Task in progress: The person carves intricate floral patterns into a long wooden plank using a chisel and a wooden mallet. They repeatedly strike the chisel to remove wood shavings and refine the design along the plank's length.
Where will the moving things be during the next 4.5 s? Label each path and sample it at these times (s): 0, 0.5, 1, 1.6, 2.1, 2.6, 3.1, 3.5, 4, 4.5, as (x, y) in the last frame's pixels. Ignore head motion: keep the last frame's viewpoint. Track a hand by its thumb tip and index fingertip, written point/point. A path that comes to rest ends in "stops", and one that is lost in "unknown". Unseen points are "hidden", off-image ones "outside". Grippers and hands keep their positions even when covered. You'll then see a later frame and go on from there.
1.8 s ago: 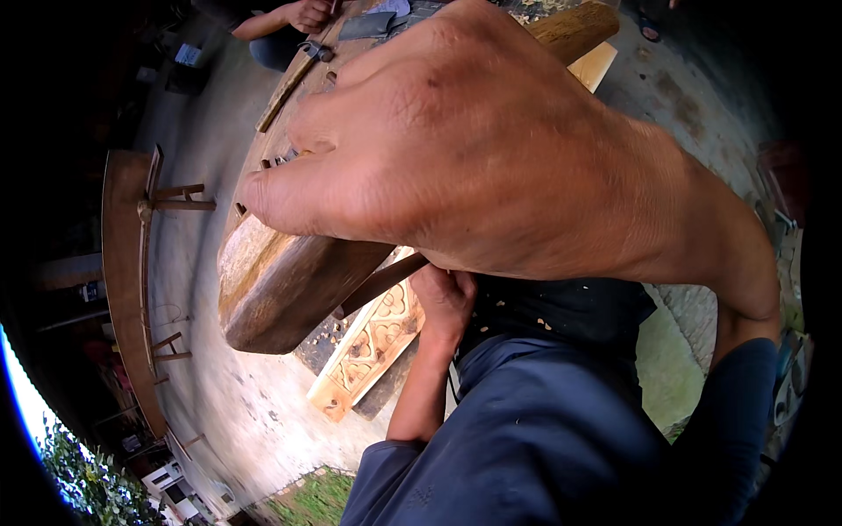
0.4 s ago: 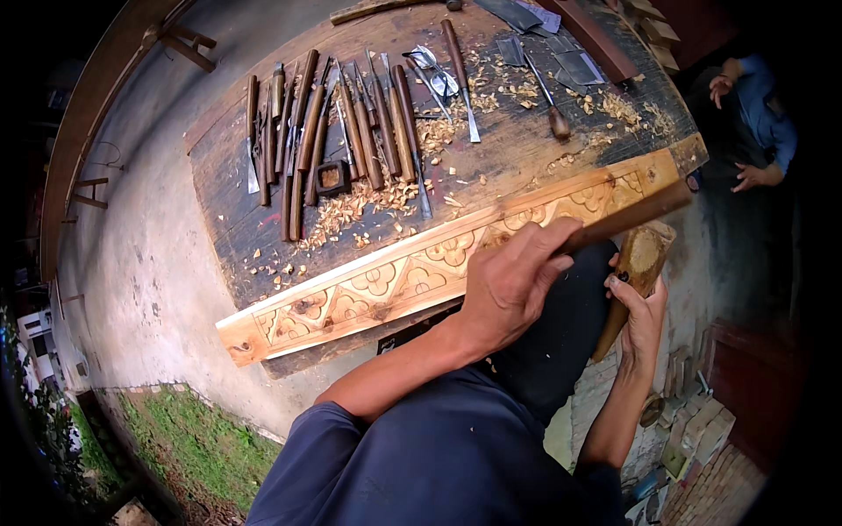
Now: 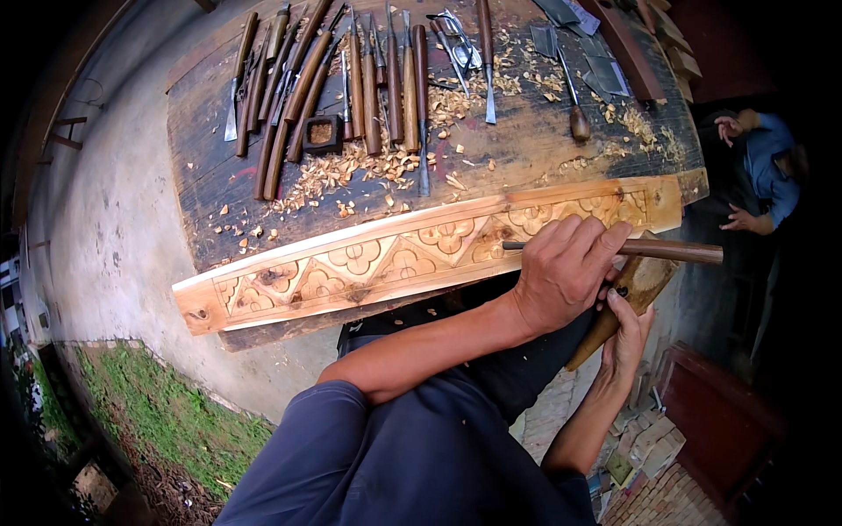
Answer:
wooden mallet: (634, 292) (634, 294) (639, 290) (772, 275) (761, 223) (765, 285) (702, 346) (700, 346) (698, 343) (694, 341)
chisel with brown wooden handle: (616, 247) (607, 243) (609, 242) (608, 259) (609, 242) (590, 362) (589, 326) (593, 309) (593, 310) (580, 322)
left hand: (611, 261)/(626, 222) (596, 255)/(611, 216) (594, 248)/(607, 222) (593, 258)/(600, 236) (587, 246)/(599, 223) (585, 356)/(608, 336) (589, 349)/(586, 320) (597, 330)/(583, 308) (598, 332)/(582, 309) (583, 344)/(571, 322)
right hand: (611, 291)/(626, 268) (612, 292)/(624, 268) (616, 288)/(633, 265) (737, 265)/(768, 246) (739, 233)/(761, 204) (744, 263)/(767, 252) (685, 330)/(705, 319) (682, 330)/(696, 318) (677, 328)/(696, 313) (672, 326)/(693, 313)

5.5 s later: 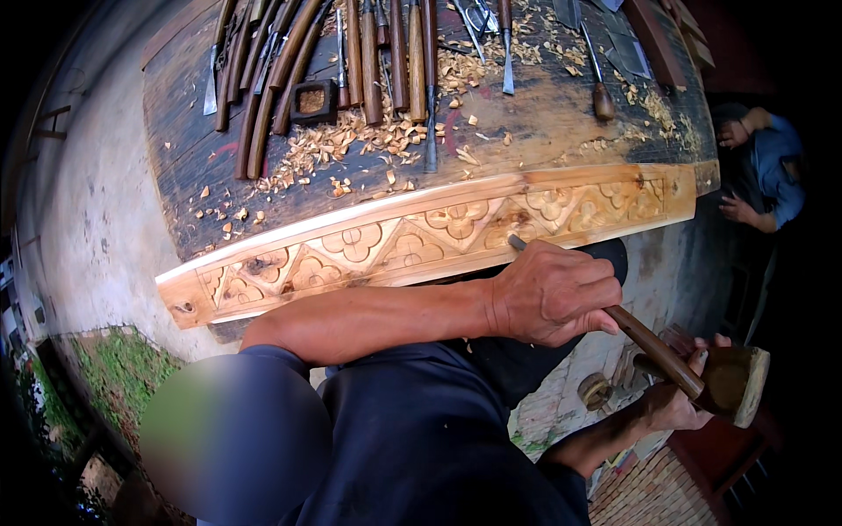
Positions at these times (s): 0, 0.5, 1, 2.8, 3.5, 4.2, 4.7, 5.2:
wooden mallet: (721, 381) (717, 389) (736, 429) (659, 327) (722, 275) (715, 306) (693, 385) (695, 384)
chisel with brown wooden handle: (609, 309) (607, 307) (610, 305) (579, 163) (598, 241) (595, 257) (572, 362) (579, 345)
left hand: (614, 336)/(602, 305) (614, 337)/(600, 304) (616, 332)/(599, 298) (513, 227)/(518, 221) (516, 239)/(524, 225) (578, 282)/(601, 230) (577, 416)/(567, 369) (599, 396)/(572, 348)
right hand: (701, 348)/(724, 346) (708, 375)/(736, 362) (729, 382)/(753, 391) (628, 319)/(650, 308) (717, 293)/(762, 290) (695, 309)/(772, 314) (676, 356)/(704, 358) (670, 351)/(705, 354)

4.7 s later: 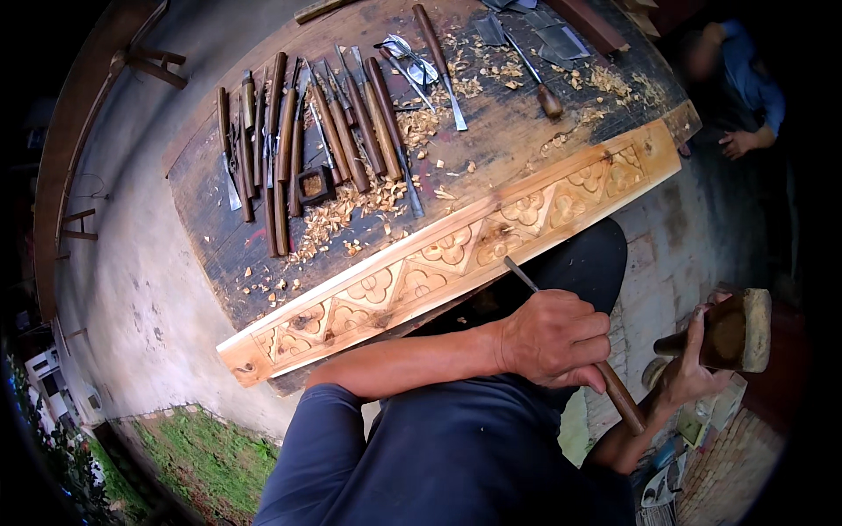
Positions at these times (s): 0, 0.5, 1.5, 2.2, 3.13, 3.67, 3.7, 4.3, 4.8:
wooden mallet: (726, 333) (726, 330) (738, 361) (668, 312) (672, 307) (672, 305) (671, 305) (718, 343) (718, 339)
chisel with brown wooden handle: (584, 345) (578, 325) (581, 349) (543, 350) (592, 302) (592, 300) (593, 300) (597, 288) (594, 285)
left hand: (601, 394)/(582, 353) (613, 368)/(580, 331) (619, 376)/(586, 347) (586, 375)/(545, 356) (629, 316)/(595, 297) (631, 309)/(596, 298) (633, 308)/(596, 296) (638, 290)/(601, 287) (634, 284)/(599, 282)
right hand: (700, 310)/(729, 301) (692, 308)/(728, 297) (712, 326)/(743, 312) (638, 312)/(663, 290) (630, 308)/(662, 289) (633, 306)/(660, 289) (634, 306)/(661, 289) (685, 321)/(720, 313) (695, 323)/(726, 318)

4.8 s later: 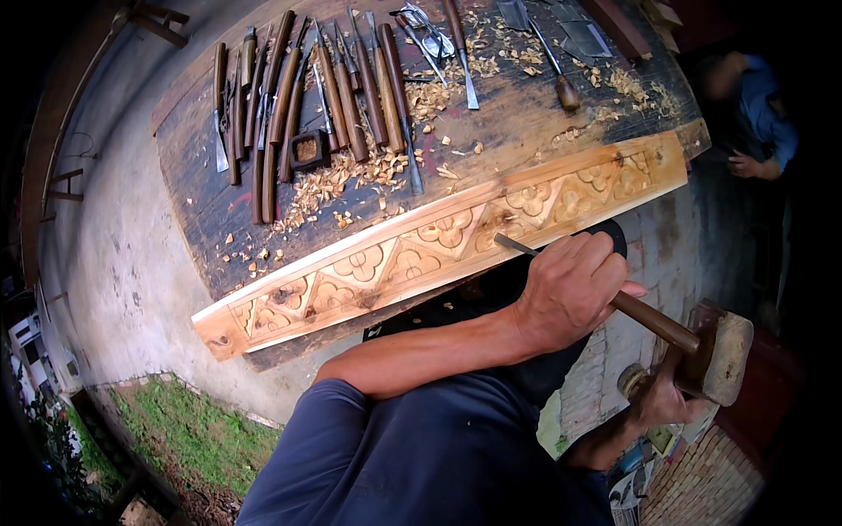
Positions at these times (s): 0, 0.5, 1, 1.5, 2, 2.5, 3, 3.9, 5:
wooden mallet: (708, 358) (710, 338) (637, 207) (655, 157) (616, 90) (625, 100) stops
chisel with brown wooden handle: (600, 288) (591, 356) (514, 270) (461, 127) (465, 124) (520, 77) (513, 72) stops
long chisel with dark reddish handle: (403, 105) (403, 105) (403, 105) (403, 105) (403, 105) (403, 105) (403, 105) (415, 101) (329, 91)
left hand: (634, 291)/(600, 284) (618, 362)/(587, 346) (508, 289)/(541, 269) (437, 126)/(462, 119) (449, 121)/(462, 108) (501, 109)/(517, 88) (343, 163)/(338, 161) (401, 200)/(394, 196) (402, 212)/(396, 205)
right hand: (687, 338)/(717, 338) (678, 314)/(709, 309) (615, 229)/(649, 200) (636, 168)/(645, 117) (634, 103)/(619, 70) (628, 138)/(628, 110) (557, 129)/(558, 117) (423, 113)/(449, 117) (324, 130)/(325, 113)

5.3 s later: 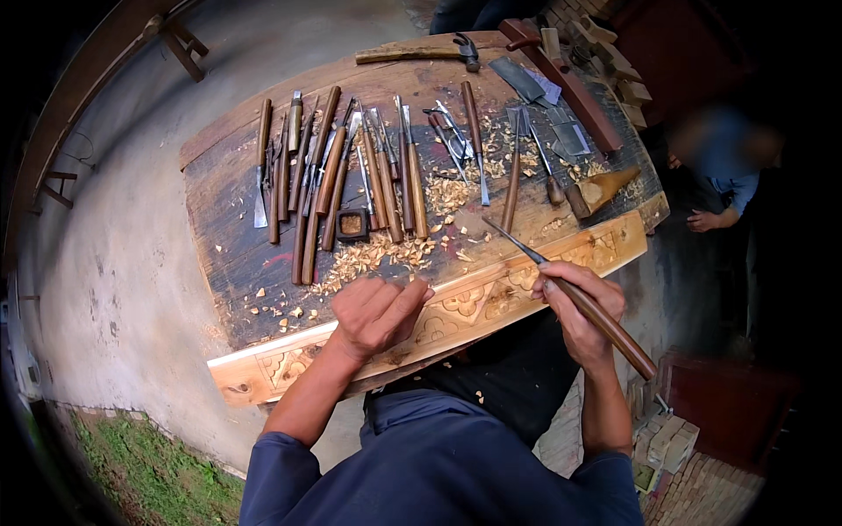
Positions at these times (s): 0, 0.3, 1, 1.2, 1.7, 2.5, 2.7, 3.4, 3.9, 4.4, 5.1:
long chisel with dark reddish handle: (572, 292) (573, 384) (552, 369) (547, 359) (536, 362) (531, 357) (531, 355) (529, 353) (530, 352) (527, 352) (518, 345)
left hand: (427, 294)/(427, 284) (540, 390)/(564, 365) (557, 397)/(538, 369) (551, 397)/(526, 370) (556, 398)/(526, 370) (559, 399)/(532, 368) (562, 396)/(532, 368) (565, 389)/(532, 364) (566, 387)/(532, 364) (550, 379)/(510, 358) (554, 377)/(510, 366)
right hand: (542, 286)/(537, 265) (538, 398)/(539, 391) (537, 436)/(540, 411) (531, 424)/(530, 403) (515, 429)/(510, 413) (509, 422)/(500, 420) (508, 421)/(499, 416) (499, 423)/(497, 403) (500, 421)/(498, 398) (505, 393)/(478, 418) (500, 389)/(476, 426)

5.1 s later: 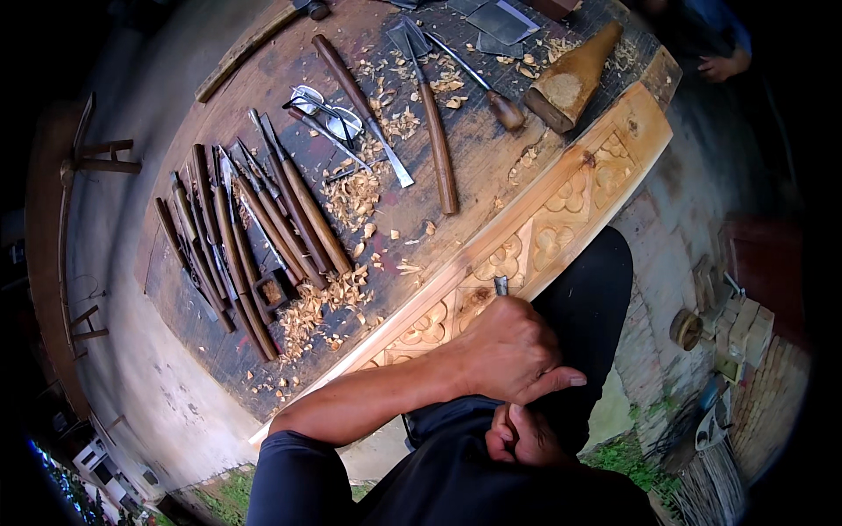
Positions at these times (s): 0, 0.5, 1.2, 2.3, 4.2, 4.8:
right hand: (517, 399)/(501, 440) (514, 396)/(500, 435) (515, 395)/(500, 431) (515, 397)/(508, 436) (534, 411)/(522, 433) (572, 398)/(558, 411)

